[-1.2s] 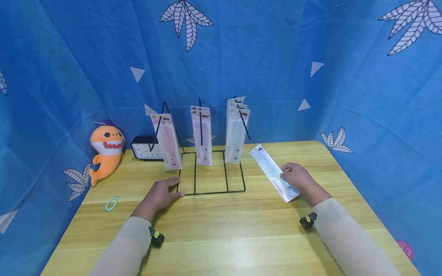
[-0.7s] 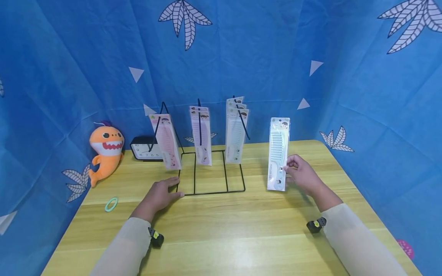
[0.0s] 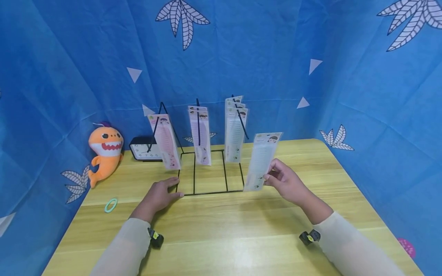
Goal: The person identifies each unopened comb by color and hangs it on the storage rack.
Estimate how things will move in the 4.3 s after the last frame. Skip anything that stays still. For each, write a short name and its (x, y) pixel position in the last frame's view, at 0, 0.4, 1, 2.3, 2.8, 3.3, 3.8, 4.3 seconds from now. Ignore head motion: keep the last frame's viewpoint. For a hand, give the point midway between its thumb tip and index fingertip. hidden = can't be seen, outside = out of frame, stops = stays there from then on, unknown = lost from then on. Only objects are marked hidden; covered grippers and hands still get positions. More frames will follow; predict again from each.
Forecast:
packaged pale green comb: (262, 162) (250, 167) (245, 163) (239, 143) stops
right hand: (266, 174) (258, 178) (254, 174) (248, 154) (248, 153) (247, 153) (248, 154) (251, 155)

